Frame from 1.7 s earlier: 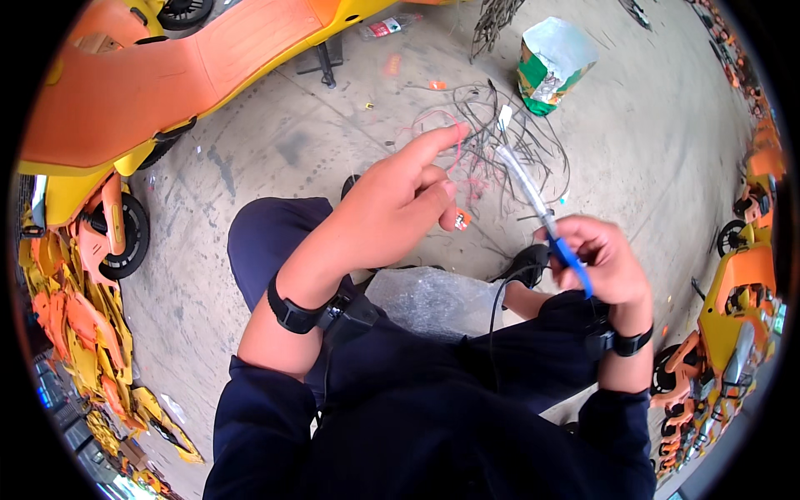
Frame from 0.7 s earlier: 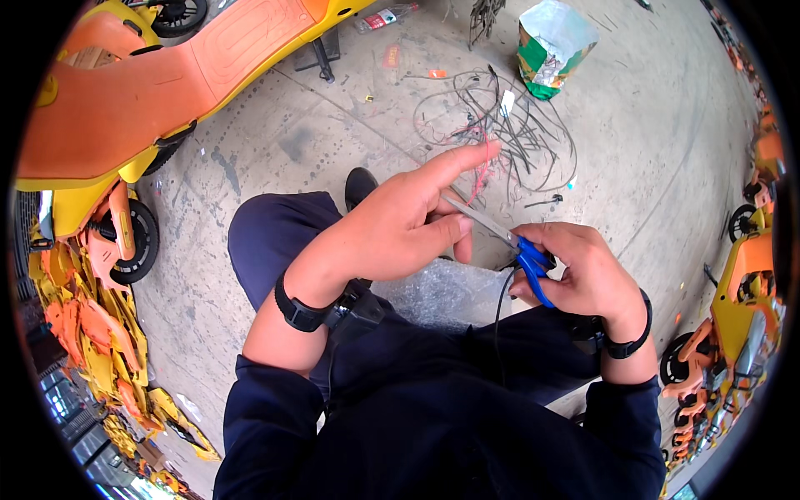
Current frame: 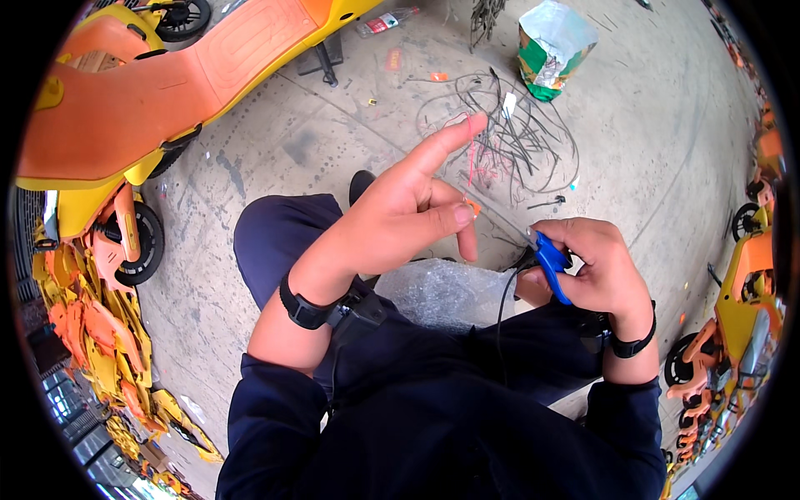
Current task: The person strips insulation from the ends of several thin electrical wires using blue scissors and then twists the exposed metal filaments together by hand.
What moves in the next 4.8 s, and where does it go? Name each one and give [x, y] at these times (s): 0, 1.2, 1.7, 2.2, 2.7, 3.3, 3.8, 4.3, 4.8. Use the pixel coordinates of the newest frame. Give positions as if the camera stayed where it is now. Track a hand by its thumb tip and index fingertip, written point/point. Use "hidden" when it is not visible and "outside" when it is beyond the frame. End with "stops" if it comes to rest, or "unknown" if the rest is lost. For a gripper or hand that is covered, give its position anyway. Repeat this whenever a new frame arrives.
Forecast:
blue-handled scissors: [534, 240] [538, 260] [530, 238] [530, 212] [523, 211] [536, 224] [531, 233] [529, 224] [530, 226]
thin red wire: [472, 156] [476, 217] [481, 195] [486, 181] [479, 188] [489, 187] [484, 192] stops
left hand: [473, 211]/[476, 123] [484, 240]/[511, 211] [476, 199]/[499, 189] [481, 195]/[501, 175] [468, 193]/[466, 188] [467, 201]/[477, 195] [466, 200]/[467, 194] [473, 204]/[475, 198] [473, 219]/[472, 210]
right hand: [535, 272]/[537, 233] [544, 312]/[531, 274] [527, 272]/[533, 229] [545, 243]/[543, 207] [551, 240]/[539, 200] [532, 253]/[540, 213] [527, 274]/[536, 224] [530, 257]/[539, 217] [521, 264]/[535, 216]

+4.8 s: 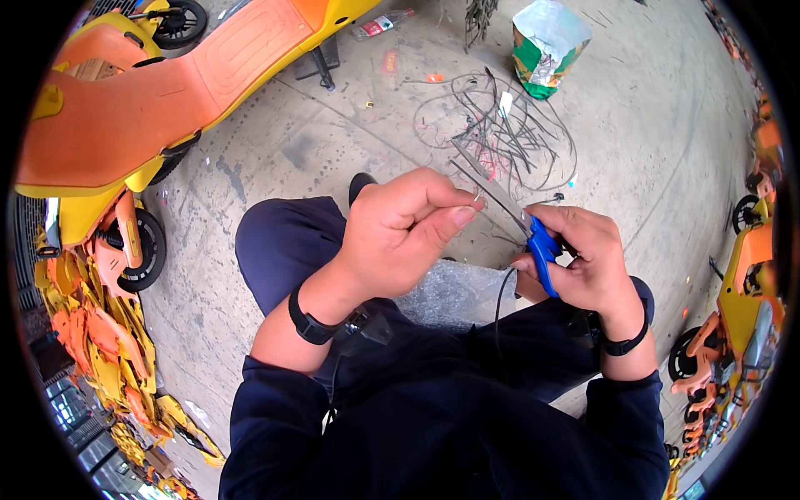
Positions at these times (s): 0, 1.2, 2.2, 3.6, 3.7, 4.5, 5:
blue-handled scissors: [525, 222] [551, 208] [512, 218] [530, 229] [516, 243] stops
thin red wire: [479, 195] [472, 183] [481, 214] [478, 206] [474, 210] [474, 217] [466, 218]
left hand: [467, 217]/[466, 208] [444, 190]/[451, 190] [469, 221]/[476, 214] [459, 220]/[467, 220] [459, 217]/[467, 218] [470, 229]/[475, 226] [458, 233]/[461, 231]
right hand: [518, 261]/[530, 213] [544, 269]/[534, 222] [522, 245]/[526, 206] [525, 279]/[526, 229] [509, 292]/[513, 235] [509, 275]/[519, 221] [512, 286]/[514, 234]

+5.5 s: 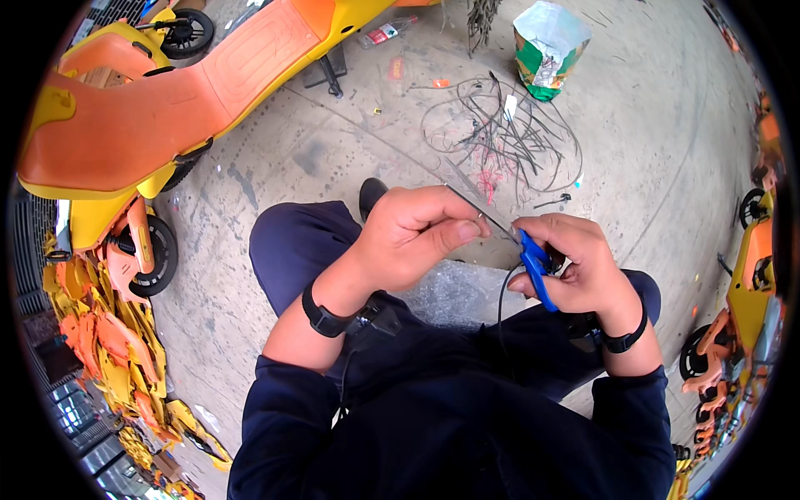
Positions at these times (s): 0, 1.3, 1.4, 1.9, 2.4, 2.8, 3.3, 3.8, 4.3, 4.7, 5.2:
blue-handled scissors: [518, 241] [509, 235] [513, 234] [515, 241] [504, 246] [510, 246] [510, 239] [574, 195] [513, 248] [548, 201] [530, 175]
thin red wire: [481, 217] [473, 213] [474, 209] [469, 208] [469, 216] [472, 209] [460, 211] [427, 187] [441, 198] [453, 205] [463, 211]
left hand: [475, 229]/[481, 228] [470, 238]/[470, 238] [470, 233]/[468, 231] [459, 223]/[467, 222] [458, 231]/[467, 227] [458, 232]/[467, 230] [441, 231]/[450, 233] [405, 218]/[422, 216] [432, 221]/[444, 219] [442, 231]/[449, 229] [459, 239]/[462, 231]
right hand: [512, 291]/[517, 229] [505, 290]/[501, 242] [523, 273]/[513, 231] [518, 288]/[503, 251] [500, 286]/[506, 239] [504, 284]/[511, 235] [513, 299]/[505, 253] [585, 237]/[551, 210] [520, 307]/[504, 268] [537, 254]/[543, 198] [521, 177]/[535, 183]

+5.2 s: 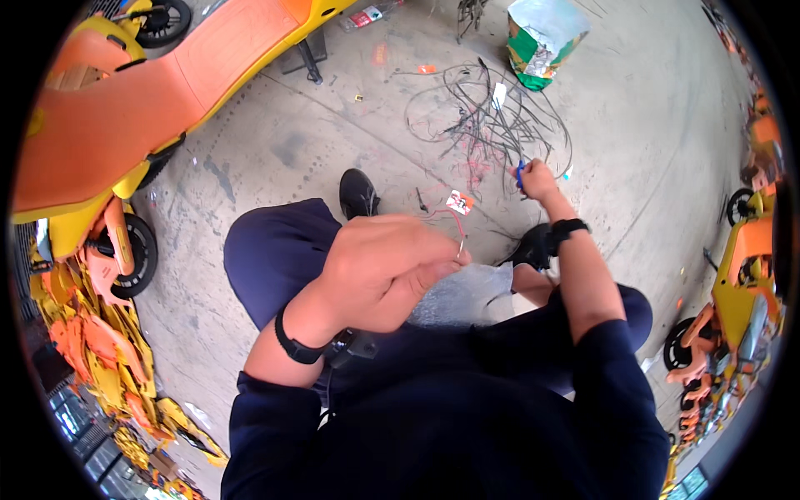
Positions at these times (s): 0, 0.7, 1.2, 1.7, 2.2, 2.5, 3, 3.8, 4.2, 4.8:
thin red wire: [459, 231] [421, 167] [458, 159] [523, 220] [531, 296] [527, 305] [526, 289] [524, 235] [523, 238] [521, 274]
left hand: [452, 263]/[456, 254] [429, 192]/[429, 192] [449, 187]/[456, 182] [498, 250]/[509, 243] [518, 308]/[514, 307] [512, 312]/[510, 310] [507, 305]/[508, 305] [506, 261]/[507, 252] [507, 246]/[487, 234] [520, 284]/[487, 296]
right hand: [509, 170]/[523, 176] [498, 183]/[515, 180] [515, 167]/[518, 167] [544, 244]/[529, 230] [544, 296]/[534, 277] [541, 301]/[545, 301] [543, 285]/[552, 289] [525, 256]/[524, 234] [530, 245]/[533, 235] [514, 298]/[509, 294]

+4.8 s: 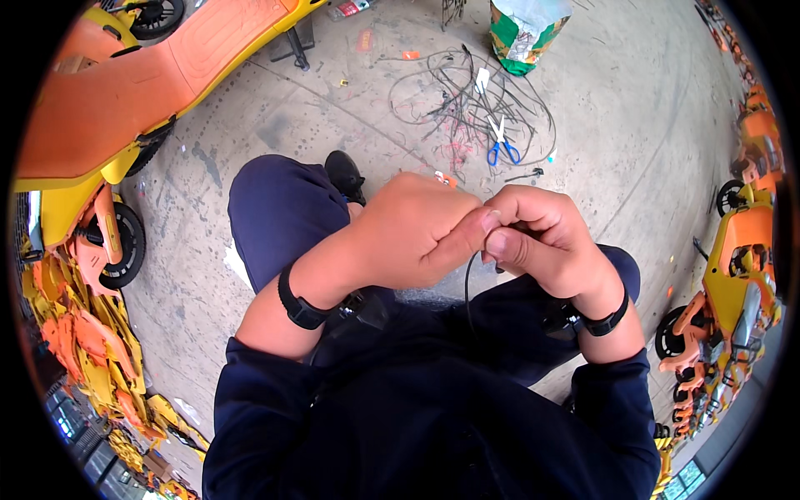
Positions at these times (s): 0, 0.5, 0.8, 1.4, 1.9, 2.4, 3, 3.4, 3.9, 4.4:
thin red wire: [495, 215] [493, 229] [509, 217] [508, 182] [533, 134] [445, 113] [427, 102] [417, 96] [432, 36] hidden
left hand: [494, 221]/[462, 240] [476, 189]/[459, 248] [478, 187]/[476, 219] [480, 198]/[482, 178] [408, 172]/[406, 174] [349, 113]/[344, 104] [402, 119]/[421, 131] [397, 72]/[417, 91] [431, 24]/[443, 45] [454, 3]/[470, 23]
right hand: [490, 241]/[485, 238] [509, 241]/[494, 242] [533, 239]/[511, 239] [546, 178]/[526, 191] [657, 131]/[644, 129] [584, 135]/[578, 137] [457, 175]/[461, 161] [469, 184]/[473, 176] [477, 123]/[483, 119] [505, 141]/[509, 139]

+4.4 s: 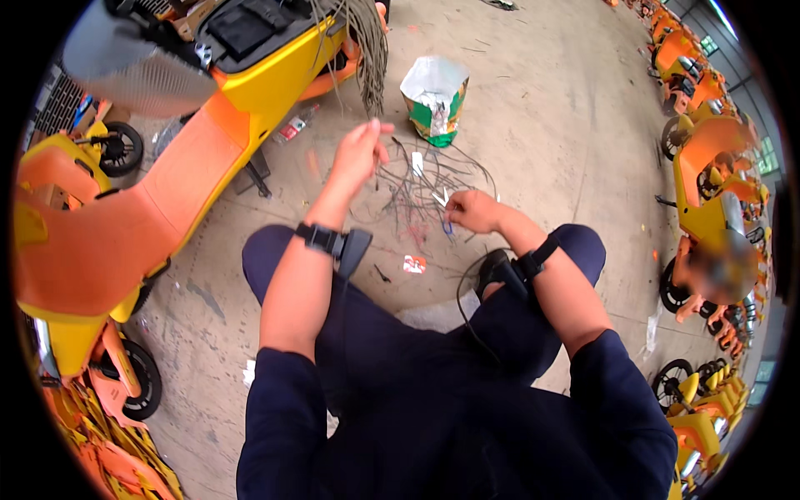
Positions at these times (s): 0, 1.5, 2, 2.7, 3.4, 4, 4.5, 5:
blue-handled scissors: [446, 210] [443, 217] [448, 221] [449, 222] [467, 210] [445, 248] [442, 249] [433, 246]
thin red wire: hidden [365, 193] [374, 189] [359, 189] [372, 167] [398, 187] [388, 188] [389, 211]
left hand: [372, 122]/[388, 132] [364, 211]/[372, 198] [377, 195]/[381, 184] [363, 198]/[364, 185] [373, 184]/[378, 154] [393, 221]/[402, 173] [394, 217]/[393, 182] [388, 218]/[389, 222]
right hand: [447, 215]/[450, 210] [452, 224]/[454, 223] [447, 233]/[458, 223] [452, 228]/[459, 223] [490, 226]/[456, 217] [448, 288]/[439, 257] [440, 273]/[440, 246] [440, 266]/[440, 239]

